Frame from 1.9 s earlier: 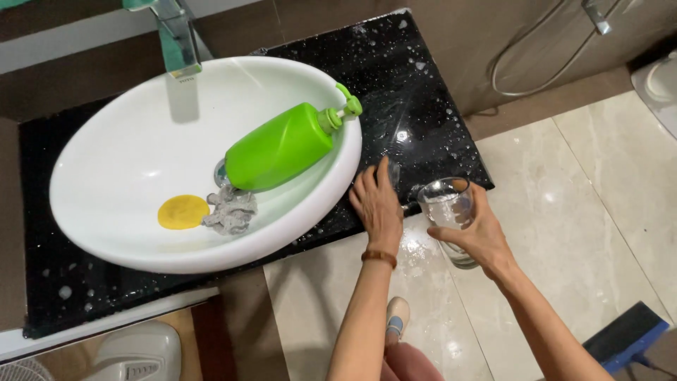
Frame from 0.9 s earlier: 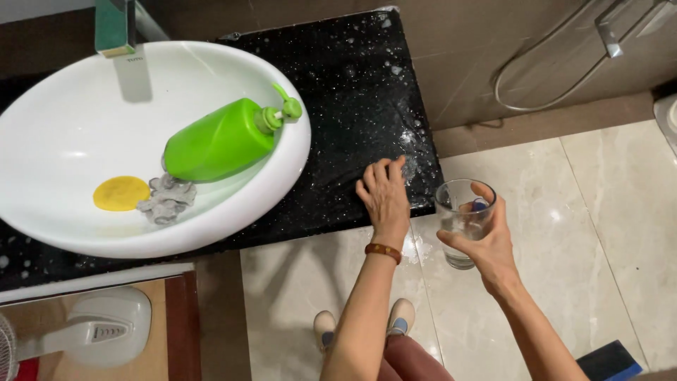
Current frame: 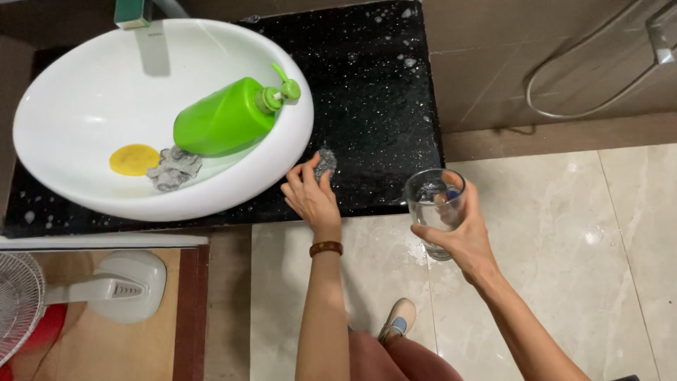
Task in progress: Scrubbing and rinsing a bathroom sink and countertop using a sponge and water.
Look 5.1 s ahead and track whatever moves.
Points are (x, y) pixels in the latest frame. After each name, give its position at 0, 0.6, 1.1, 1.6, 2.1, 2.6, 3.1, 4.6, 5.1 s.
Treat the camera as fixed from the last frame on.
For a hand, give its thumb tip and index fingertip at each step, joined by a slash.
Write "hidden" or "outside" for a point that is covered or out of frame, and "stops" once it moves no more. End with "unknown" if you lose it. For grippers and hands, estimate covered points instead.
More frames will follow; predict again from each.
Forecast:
clear drinking glass: (436, 212) (342, 196) (389, 217) (450, 227) (484, 229) (513, 231) (505, 197) (419, 135) (460, 138)
steel wool scrubber: (324, 163) (273, 184) (314, 162) (329, 165) (395, 177) (455, 191) (438, 163) (345, 149) (368, 107)
left hand: (327, 170)/(317, 156) (284, 190)/(272, 174) (329, 170)/(315, 153) (345, 170)/(331, 156) (400, 187)/(387, 170) (450, 203)/(447, 181) (427, 172)/(429, 154) (352, 163)/(343, 147) (374, 120)/(353, 101)
right hand: (416, 231)/(447, 175) (326, 214)/(351, 158) (363, 227)/(397, 178) (425, 236)/(467, 187) (462, 246)/(495, 190) (495, 250)/(517, 193) (489, 218)/(510, 161) (402, 159)/(417, 103) (446, 156)/(452, 104)

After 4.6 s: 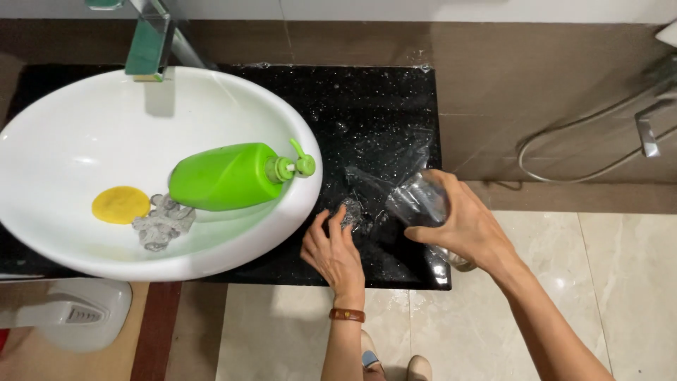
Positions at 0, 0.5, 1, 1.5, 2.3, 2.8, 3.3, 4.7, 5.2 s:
clear drinking glass: (426, 214) (466, 222) (403, 247) (334, 261) (349, 230) (358, 196) (355, 179) (370, 179) (381, 173)
steel wool scrubber: (348, 215) (377, 175) (408, 195) (387, 181) (373, 185) (399, 191) (393, 159) (417, 64) (366, 57)
left hand: (352, 223)/(344, 206) (379, 182)/(361, 162) (441, 251)/(385, 228) (373, 255)/(315, 251) (379, 228)/(326, 218) (383, 197)/(335, 184) (381, 181)/(333, 170) (393, 180)/(353, 177) (396, 173)/(360, 168)
right hand: (406, 239)/(427, 178) (451, 240)/(462, 184) (421, 277)/(412, 200) (381, 197)/(381, 165) (388, 208)/(371, 186) (408, 212)/(396, 194) (406, 185)/(390, 163) (423, 82)/(411, 62) (373, 74)/(359, 54)

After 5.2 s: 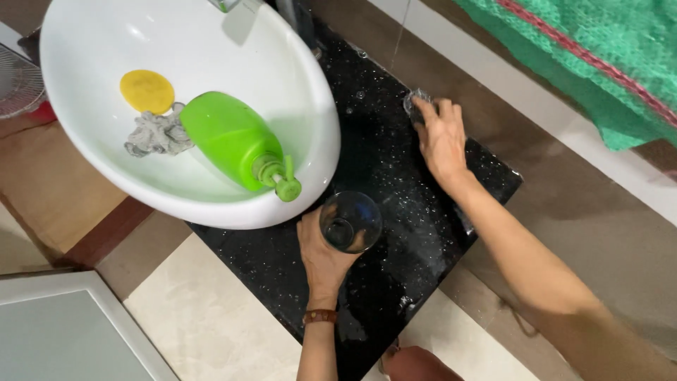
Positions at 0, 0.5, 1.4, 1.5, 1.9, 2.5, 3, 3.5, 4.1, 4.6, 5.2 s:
clear drinking glass: (348, 223) (356, 222) (356, 215) (350, 216) (351, 213) (344, 212) (338, 214) (347, 216) (354, 223) (365, 200) (383, 190)
steel wool scrubber: (418, 105) (387, 77) (407, 21) (416, 1) (488, 65) (538, 125) (440, 116) (395, 89) (354, 50) (336, 63) (320, 8)
left hand: (364, 233)/(330, 205) (365, 225)/(337, 200) (365, 225)/(334, 196) (366, 227)/(333, 197) (366, 228)/(330, 197) (368, 227)/(325, 197) (365, 224)/(325, 198) (371, 226)/(331, 201) (372, 223)/(337, 200) (388, 203)/(355, 177) (400, 185)/(366, 163)
right hand: (420, 125)/(416, 97) (393, 97)/(380, 69) (402, 58)/(381, 34) (427, 39)/(401, 8) (480, 107)/(458, 80) (549, 147)/(525, 127) (461, 141)/(443, 115) (406, 109)/(392, 83) (369, 70)/(353, 43) (352, 80)/(338, 52) (325, 15)/outside

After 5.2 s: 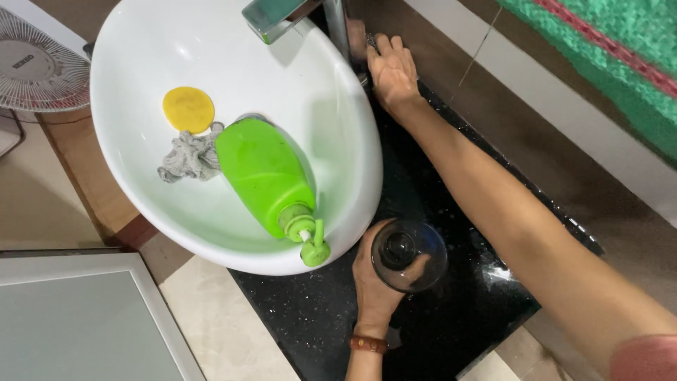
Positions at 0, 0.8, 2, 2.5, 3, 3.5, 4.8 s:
clear drinking glass: (406, 255) (377, 265) (197, 274) (164, 144) (254, 59) (291, 60) (302, 77)
steel wool scrubber: (372, 45) (400, 220) (345, 244) (380, 217) stops
left hand: (425, 254)/(392, 222) (404, 293)/(371, 255) (210, 308)/(183, 263) (171, 200)/(158, 133) (241, 102)/(235, 47) (264, 96)/(278, 55) (275, 107)/(294, 64)
right hand: (376, 56)/(378, 36) (410, 245)/(394, 219) (361, 265)/(352, 235) (388, 170)/(402, 129) outside outside outside

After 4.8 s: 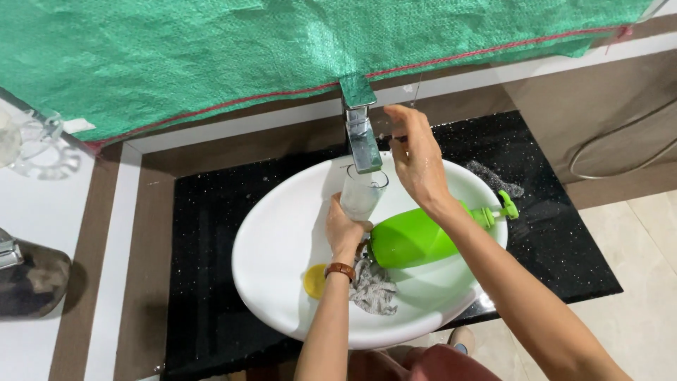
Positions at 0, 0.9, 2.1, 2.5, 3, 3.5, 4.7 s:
clear drinking glass: (362, 192) (349, 208) (642, 218) outside outside outside outside
left hand: (371, 224)/(343, 194) (361, 246)/(340, 212) (652, 240)/(634, 221) outside (665, 111)/(670, 83) (642, 92)/(630, 75) (578, 131)/(569, 123)
right hand: (395, 144)/(389, 110) (415, 176)/(405, 126) (633, 258)/(675, 204) outside outside outside outside/(667, 115)

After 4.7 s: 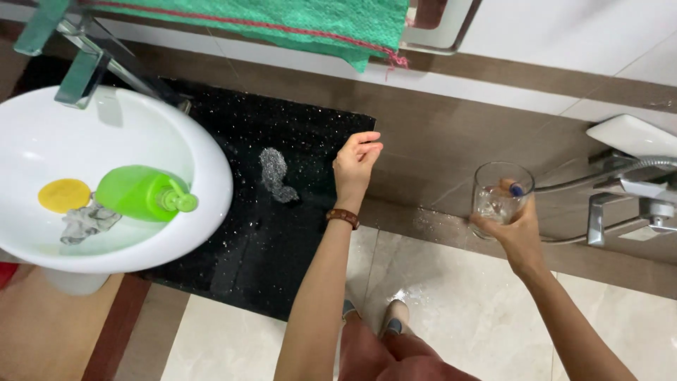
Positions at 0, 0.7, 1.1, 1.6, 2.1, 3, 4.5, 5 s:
clear drinking glass: (499, 199) (340, 91) (376, 126) (434, 186) (389, 202) (347, 227) (311, 215) (220, 208)
steel wool scrubber: (276, 175) (276, 175) (302, 153) (297, 194) (294, 205) (299, 207) (176, 185) (22, 149)
left hand: (377, 147)/(375, 135) (303, 118)/(289, 93) (306, 151)/(300, 125) (319, 210)/(299, 179) (315, 221)/(316, 200) (311, 247)/(297, 241) (175, 199)/(160, 187) (74, 178)/(32, 148)
right hand: (472, 222)/(503, 184) (315, 103)/(346, 79) (359, 151)/(379, 112) (421, 217)/(434, 169) (385, 233)/(388, 179) (370, 250)/(354, 200) (296, 239)/(311, 196) (199, 233)/(228, 184)

